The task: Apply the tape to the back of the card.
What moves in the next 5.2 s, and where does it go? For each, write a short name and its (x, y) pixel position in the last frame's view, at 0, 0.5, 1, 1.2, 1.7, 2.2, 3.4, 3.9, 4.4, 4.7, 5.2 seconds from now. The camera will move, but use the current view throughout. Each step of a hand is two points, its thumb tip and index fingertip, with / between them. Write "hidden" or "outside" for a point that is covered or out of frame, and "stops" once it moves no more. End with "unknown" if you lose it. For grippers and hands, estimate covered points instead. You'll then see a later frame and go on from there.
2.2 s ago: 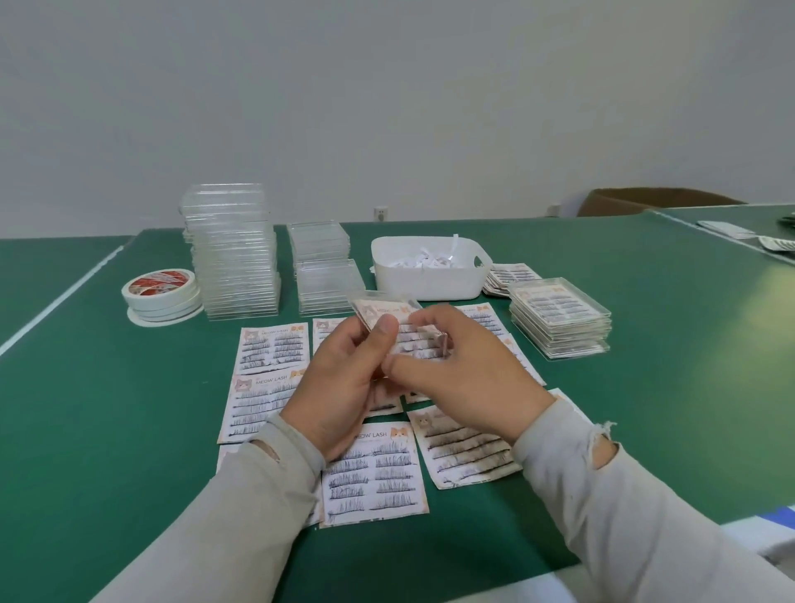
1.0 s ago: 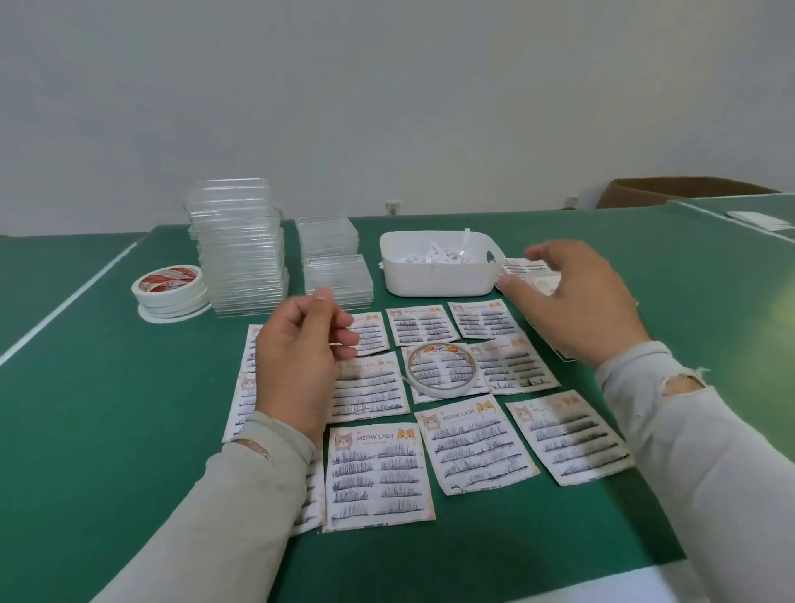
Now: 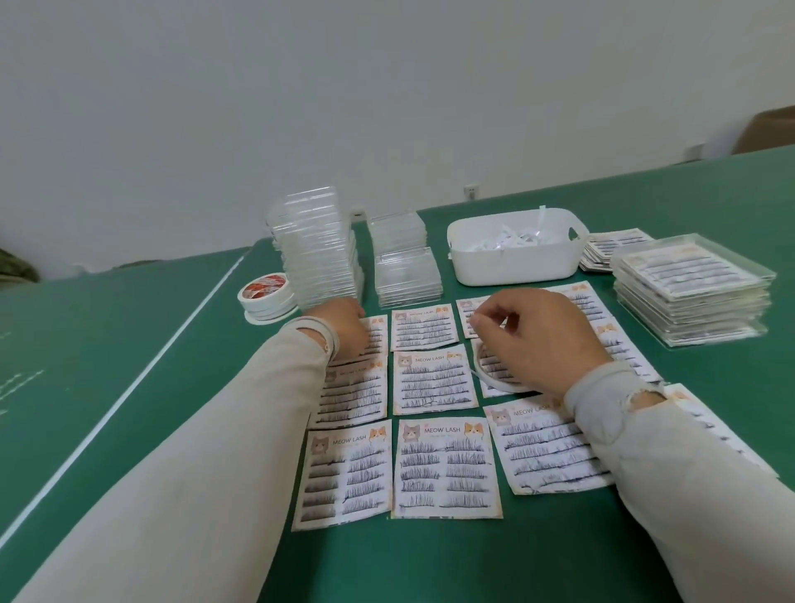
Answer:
eyelash card with white back: (371, 336) (370, 341) (362, 349) (358, 346) (368, 289) (452, 326) (440, 324) (411, 311) (398, 312) (396, 317) (432, 348)
thin roll of double-sided tape: (504, 366) (504, 366) (504, 366) (504, 366) (504, 366) (504, 366) (504, 366) (504, 366) (494, 352) (493, 332) (463, 372)
left hand: (355, 330)/(361, 314) (374, 318)/(378, 316) (388, 324)/(371, 321) (378, 312)/(364, 320) (320, 286)/(333, 297) (402, 312)/(415, 325) (421, 324)/(428, 309) (399, 316)/(389, 292) (387, 318)/(359, 284) (384, 320)/(380, 280) (432, 319)/(444, 333)
right hand: (473, 313)/(474, 322) (471, 317)/(472, 326) (469, 317)/(470, 325) (470, 316)/(471, 325) (449, 320)/(452, 331) (479, 298)/(476, 312) (465, 307)/(468, 327) (481, 295)/(484, 320) (495, 364)/(507, 367) (505, 301)/(479, 297) (472, 326)/(454, 323)

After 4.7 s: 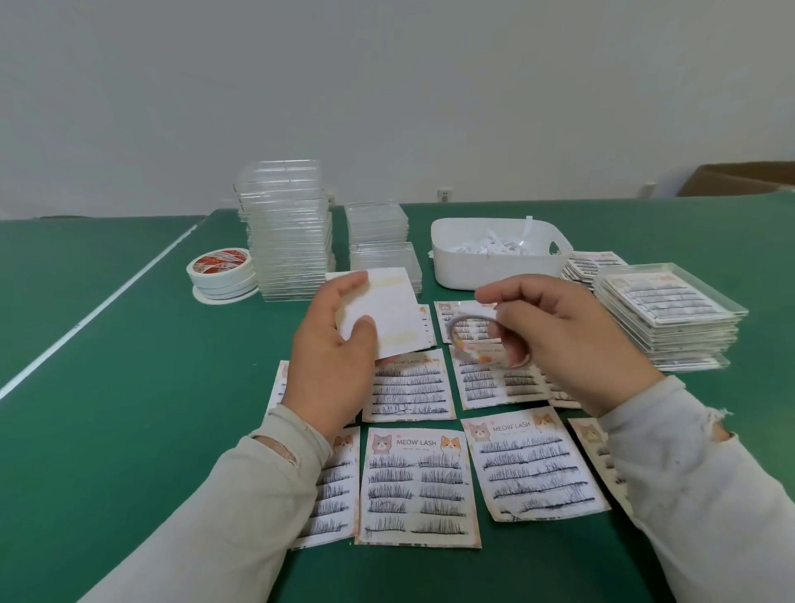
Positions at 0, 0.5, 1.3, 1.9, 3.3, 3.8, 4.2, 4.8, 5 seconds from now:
eyelash card with white back: (379, 313) (419, 353) (426, 339) (436, 360) (438, 366) (438, 369) (433, 368) (417, 348) (418, 347)
thin roll of double-sided tape: (489, 342) (453, 383) (491, 400) (487, 404) (506, 401) (505, 402) (501, 403) (521, 397) (518, 390)
left hand: (364, 316)/(367, 270) (422, 320)/(435, 337) (408, 344)/(399, 268) (418, 343)/(427, 294) (413, 325)/(438, 305) (415, 330)/(439, 309) (406, 316)/(428, 307) (396, 307)/(416, 315) (396, 307)/(415, 318)
right hand: (500, 309)/(474, 302) (462, 333)/(444, 327) (453, 338)/(455, 348) (434, 337)/(440, 360) (442, 325)/(463, 350) (440, 329)/(462, 351) (432, 331)/(458, 352) (455, 320)/(474, 347) (454, 320)/(479, 338)

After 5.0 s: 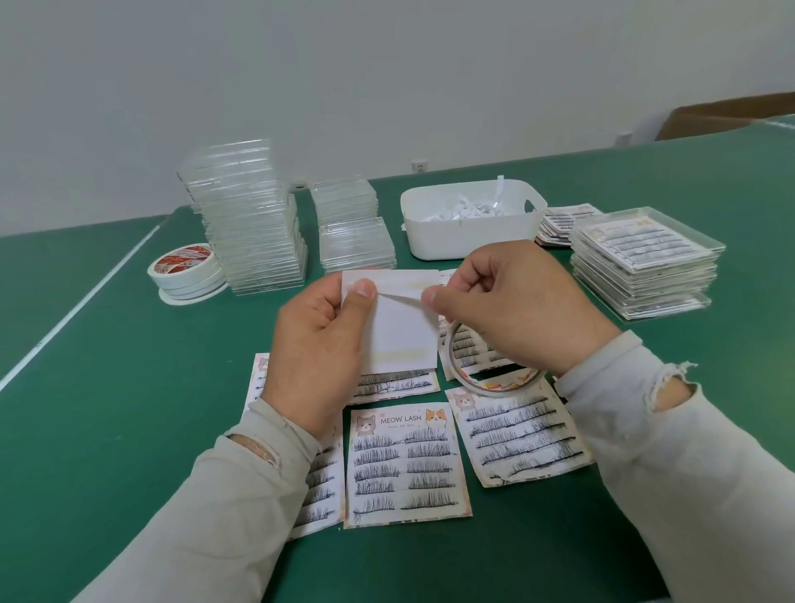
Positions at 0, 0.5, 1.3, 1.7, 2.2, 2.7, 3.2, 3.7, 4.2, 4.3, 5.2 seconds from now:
eyelash card with white back: (391, 321) (400, 322) (402, 345) (402, 346) (387, 308) (391, 331) (383, 285) (401, 278) (406, 282) (407, 282) (413, 278)
thin roll of double-sided tape: (494, 352) (500, 344) (475, 345) (472, 346) (483, 394) (467, 378) (477, 351) (452, 366) (484, 350) (485, 355) (489, 373)
left hand: (363, 282)/(386, 291) (373, 282)/(397, 286) (406, 304)/(410, 300) (417, 303)/(417, 302) (392, 271)/(389, 286) (399, 275)/(380, 247) (353, 299)/(374, 278) (395, 302)/(401, 312) (388, 300)/(395, 316) (389, 297)/(397, 313) (404, 327)/(398, 273)
right hand: (425, 288)/(453, 304) (433, 283)/(459, 299) (423, 312)/(424, 315) (419, 310)/(422, 319) (425, 313)/(435, 327) (419, 325)/(419, 327) (444, 278)/(443, 293) (435, 292)/(405, 313) (441, 292)/(433, 298) (433, 300)/(434, 316) (420, 320)/(433, 335)

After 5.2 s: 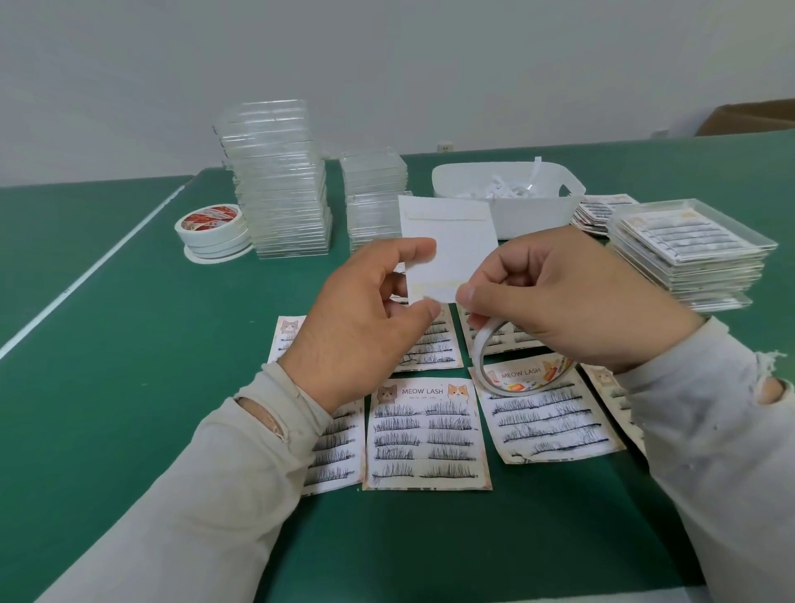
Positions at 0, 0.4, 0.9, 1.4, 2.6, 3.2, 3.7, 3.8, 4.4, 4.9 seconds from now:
eyelash card with white back: (450, 250) (461, 253) (466, 253) (473, 254) (451, 231) (436, 230) (444, 231) (439, 234) (421, 214) (423, 210)
thin roll of double-sided tape: (523, 352) (526, 352) (526, 353) (529, 354) (521, 346) (545, 323) (547, 326) (536, 329) (508, 324) (505, 342)
left hand: (435, 300)/(436, 243) (438, 311)/(445, 249) (445, 314)/(452, 251) (449, 315)/(458, 254) (426, 276)/(454, 245) (415, 272)/(442, 239) (425, 272)/(454, 241) (434, 270)/(444, 245) (444, 264)/(448, 236) (446, 270)/(440, 245)
right hand: (456, 292)/(467, 310) (452, 289)/(466, 310) (454, 287)/(472, 311) (458, 291)/(476, 310) (454, 293)/(456, 286) (470, 264)/(502, 283) (474, 262)/(505, 282) (465, 268)/(494, 286) (453, 274)/(459, 288) (447, 269)/(459, 289)

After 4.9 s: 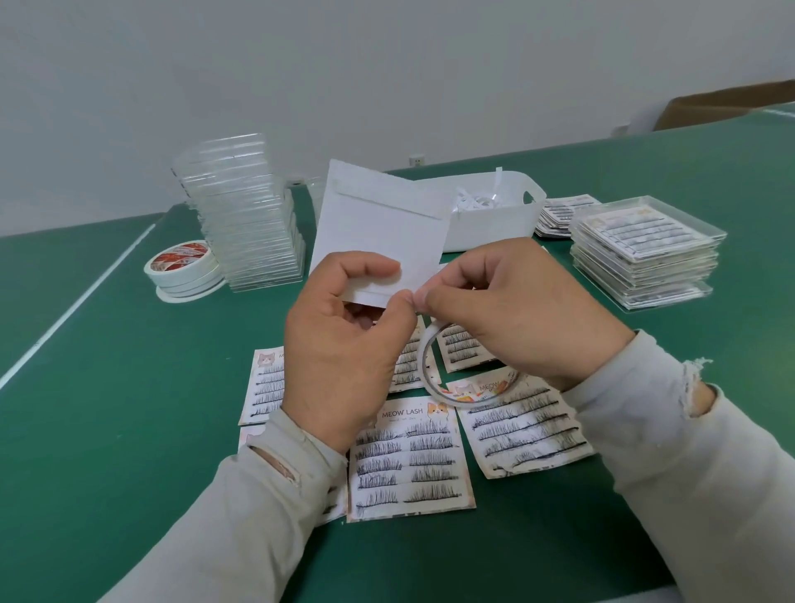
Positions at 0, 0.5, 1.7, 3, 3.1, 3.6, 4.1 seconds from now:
eyelash card with white back: (379, 236) (352, 239) (347, 241) (374, 266) (383, 270) (394, 282) (396, 289)
thin roll of double-sided tape: (471, 358) (462, 337) (474, 325) (472, 342) stops
left hand: (410, 291)/(398, 269) (376, 280)/(387, 251) (350, 281)/(328, 224) (333, 274)/(339, 273) (334, 274)/(345, 277) (344, 281)/(358, 286) (356, 276)/(357, 294)
right hand: (410, 291)/(423, 309) (461, 256)/(441, 272) (463, 340)/(439, 304) (426, 256)/(418, 292) (440, 239)/(435, 290) (416, 251)/(408, 254) (440, 253)/(432, 257)

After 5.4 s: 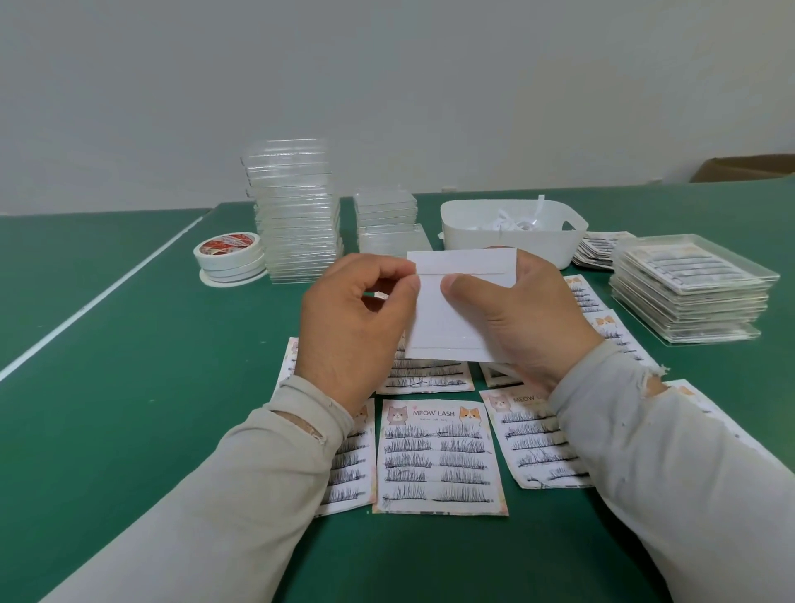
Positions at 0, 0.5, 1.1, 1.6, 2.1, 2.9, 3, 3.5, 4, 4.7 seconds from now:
left hand: (409, 279)/(416, 269) (408, 279)/(413, 266) (406, 278)/(405, 276) (398, 274)/(402, 277) (395, 282)/(383, 273) (409, 280)/(411, 273) (409, 281)/(412, 273) (409, 279)/(409, 278) (408, 278)/(408, 280) (406, 275)/(406, 274)

